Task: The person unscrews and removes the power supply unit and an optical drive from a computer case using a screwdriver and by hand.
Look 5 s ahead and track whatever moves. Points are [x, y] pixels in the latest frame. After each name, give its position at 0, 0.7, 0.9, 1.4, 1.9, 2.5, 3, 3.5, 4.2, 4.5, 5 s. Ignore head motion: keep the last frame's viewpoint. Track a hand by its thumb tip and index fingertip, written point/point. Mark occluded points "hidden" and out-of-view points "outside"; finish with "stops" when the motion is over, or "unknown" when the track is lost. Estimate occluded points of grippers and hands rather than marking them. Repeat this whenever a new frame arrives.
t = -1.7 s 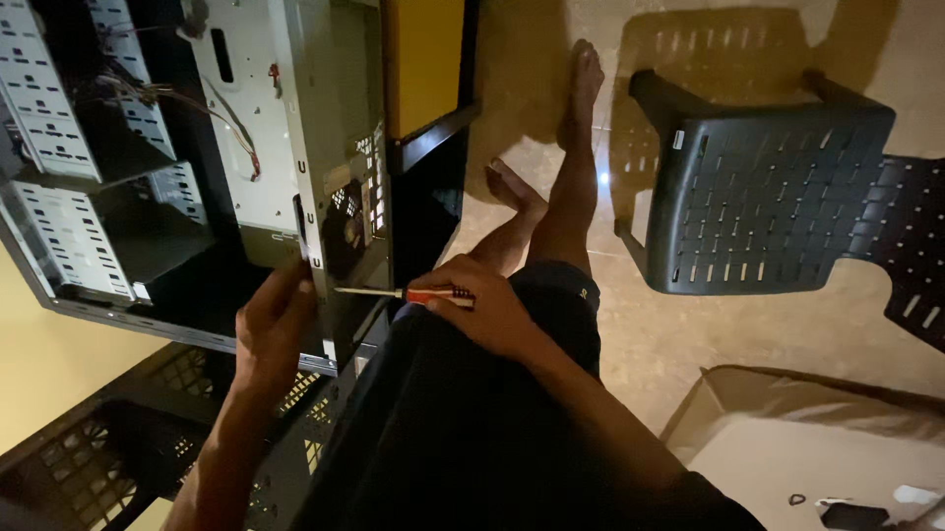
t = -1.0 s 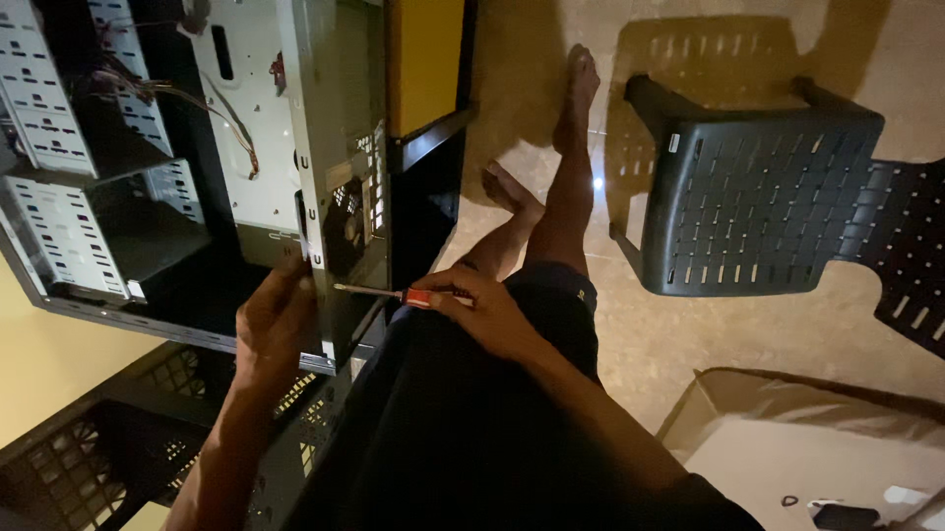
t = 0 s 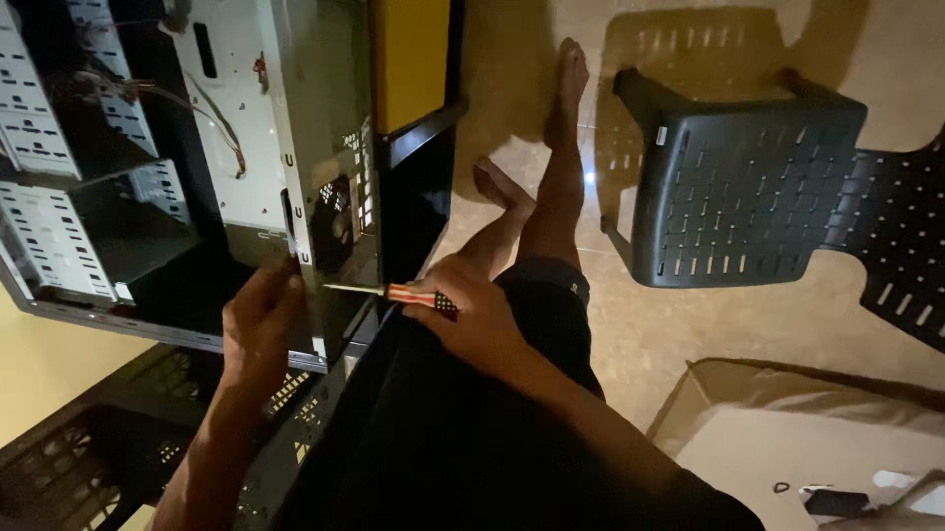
screwdriver with red stars-and-stripes handle: [396, 294] [394, 302] [398, 294] [395, 302] [402, 291] [417, 292] [406, 300] [401, 301] [403, 297] [405, 300] [400, 306]
left hand: [302, 278]/[305, 275] [304, 284]/[305, 270] [303, 278]/[306, 268] [302, 285]/[301, 261] [316, 297]/[294, 272] [322, 286]/[318, 297] [328, 296]/[293, 299] [325, 304]/[293, 289] [322, 300]/[291, 283] [319, 305]/[288, 291] [327, 295]/[327, 293]
right hand: [404, 306]/[414, 287] [412, 292]/[425, 289] [408, 307]/[428, 270] [429, 287]/[434, 280] [416, 309]/[437, 275] [437, 298]/[443, 282] [428, 299]/[421, 284] [430, 298]/[420, 289] [415, 313]/[430, 277] [420, 306]/[434, 283] [439, 285]/[434, 277]

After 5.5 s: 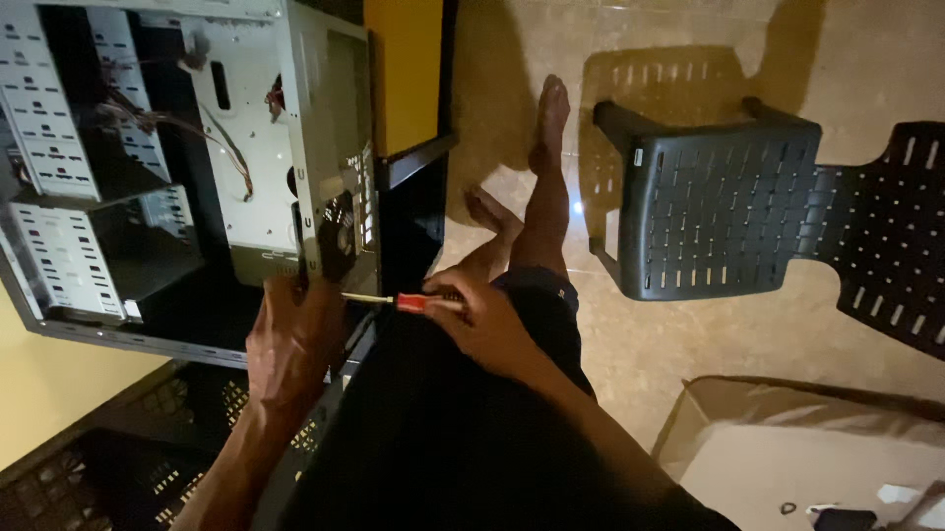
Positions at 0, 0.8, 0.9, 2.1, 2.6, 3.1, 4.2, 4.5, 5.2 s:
screwdriver with red stars-and-stripes handle: [405, 302] [425, 289] [430, 278] [393, 230] [394, 231] [391, 226] [387, 228] [389, 217] [396, 230]
left hand: [342, 293]/[336, 281] [335, 286]/[326, 306] [328, 282]/[318, 299] [295, 211]/[291, 209] stops
right hand: [424, 306]/[424, 282] [440, 297]/[444, 281] [450, 285]/[450, 271] [444, 219]/[423, 225] [435, 217]/[421, 225] [436, 215]/[421, 220] [405, 228]/[419, 243] [394, 231]/[413, 212] [421, 204]/[424, 213]

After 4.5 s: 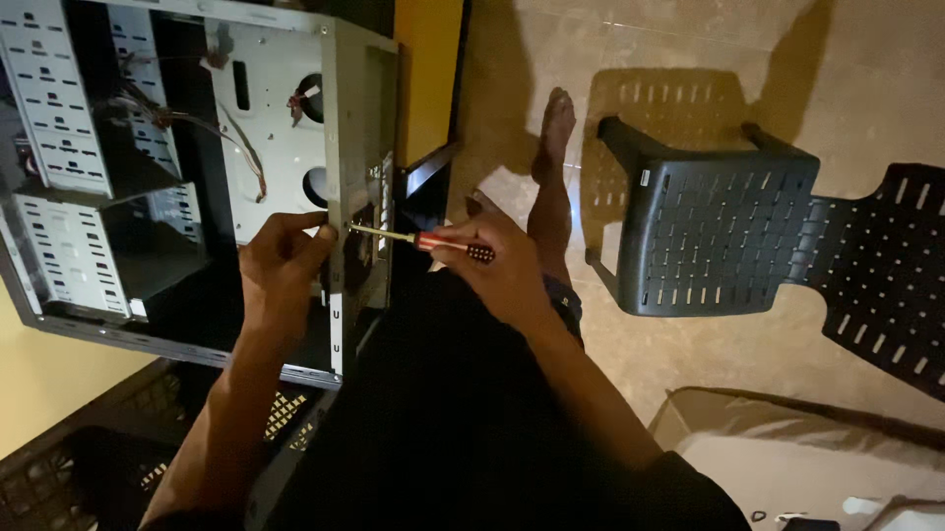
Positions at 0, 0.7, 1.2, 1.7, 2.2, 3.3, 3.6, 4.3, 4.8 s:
left hand: [329, 229]/[322, 222] [327, 231]/[321, 226] [327, 233]/[324, 229] [328, 233]/[324, 227] [347, 251]/[320, 225] stops
right hand: [429, 255]/[446, 236] [450, 226]/[447, 231] [427, 271]/[420, 241] [430, 254]/[440, 227] [430, 250]/[450, 226] [431, 248]/[454, 252] [440, 257]/[463, 221] [437, 261]/[448, 234] [436, 269]/[442, 233]

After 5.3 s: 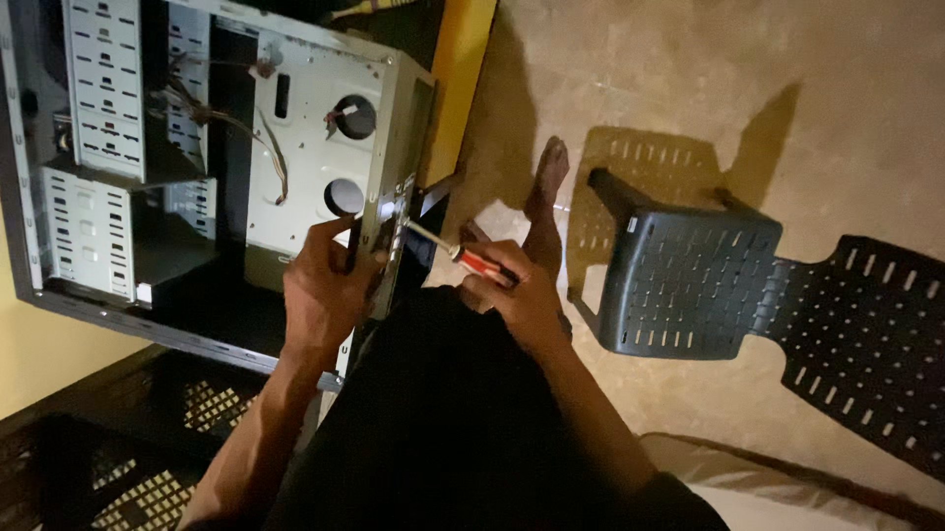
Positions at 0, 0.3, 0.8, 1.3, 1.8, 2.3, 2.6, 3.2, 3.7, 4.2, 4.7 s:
screwdriver with red stars-and-stripes handle: [461, 255] [416, 278] [490, 204] outside outside outside [292, 161] [332, 252] [334, 234] [285, 126] [506, 286]
left hand: [379, 255]/[350, 226] [322, 242]/[338, 254] [191, 172]/[225, 156] [390, 24]/[373, 4] [392, 24]/[400, 30] [221, 188]/[232, 178] [345, 360]/[366, 356] [363, 369]/[364, 361] [379, 325]/[370, 341] [396, 296]/[360, 264] [360, 272]/[364, 262]
right hand: [465, 279]/[475, 248] [418, 307]/[422, 264] [487, 234]/[490, 203] [596, 2]/outside outside outside [294, 198]/[288, 192] [345, 263]/[337, 251] [360, 239]/[350, 235] [320, 147]/[272, 108] [510, 296]/[514, 276]

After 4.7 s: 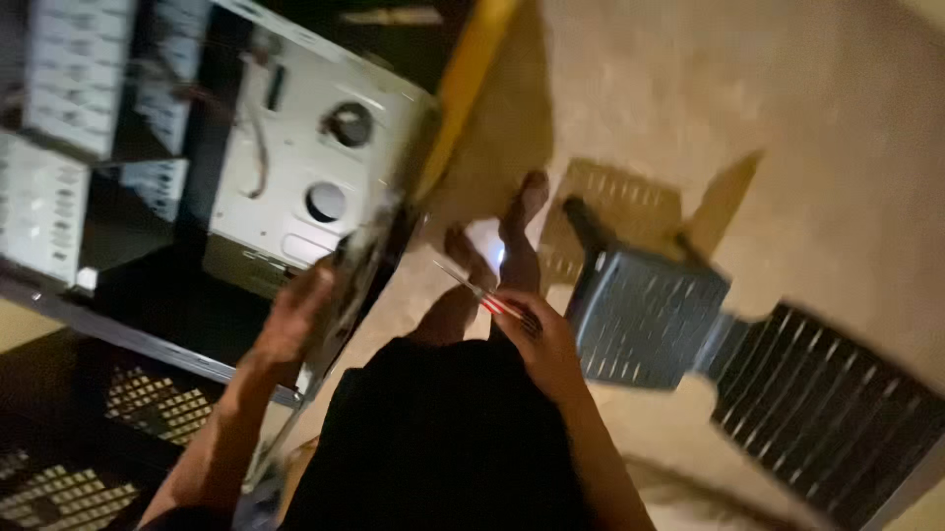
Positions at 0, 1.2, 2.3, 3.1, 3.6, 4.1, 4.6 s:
screwdriver with red stars-and-stripes handle: [489, 301] [445, 281] [412, 309] [412, 308] [421, 304] [427, 301] [431, 298]
left hand: [342, 266]/[344, 252] [272, 252]/[276, 281] [323, 233]/[305, 271] [334, 234]/[326, 254] [309, 230]/[319, 270] [288, 234]/[301, 273] [329, 232]/[317, 271]
right hand: [492, 313]/[497, 292] [453, 289]/[451, 273] [425, 318]/[420, 307] [428, 315]/[421, 305] [426, 315]/[431, 301] [437, 304]/[439, 305] [430, 310]/[438, 302]

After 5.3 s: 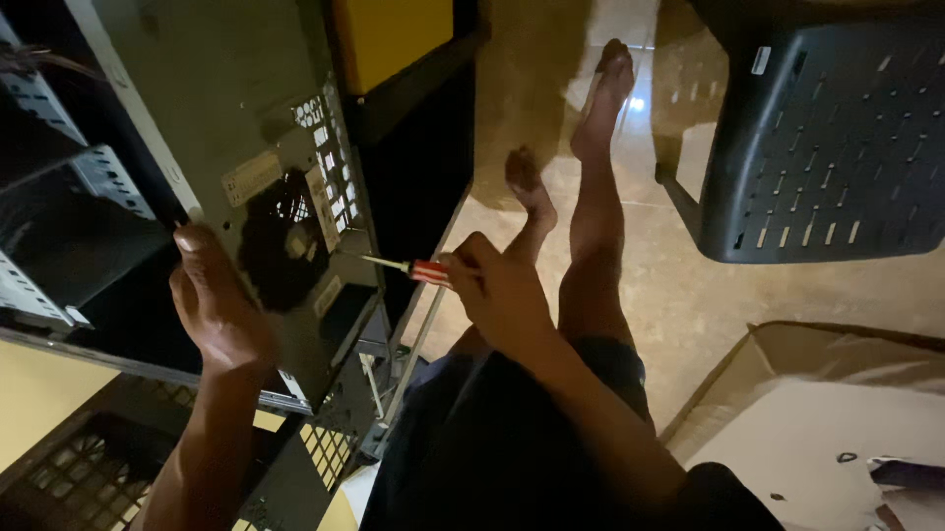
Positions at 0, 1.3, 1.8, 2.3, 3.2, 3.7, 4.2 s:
screwdriver with red stars-and-stripes handle: [416, 270] [428, 256] [425, 260] [423, 263] [379, 217] [376, 207] outside
left hand: [190, 245]/[230, 285] [183, 235]/[236, 281] [192, 234]/[228, 282] [183, 231]/[230, 291] [182, 225]/[257, 273] [193, 237]/[255, 279] [192, 237]/[238, 284]
right hand: [454, 261]/[461, 269] [446, 269]/[465, 242] [446, 267]/[462, 236] [437, 267]/[441, 256] [357, 239]/[364, 254] [358, 238]/[374, 247] outside

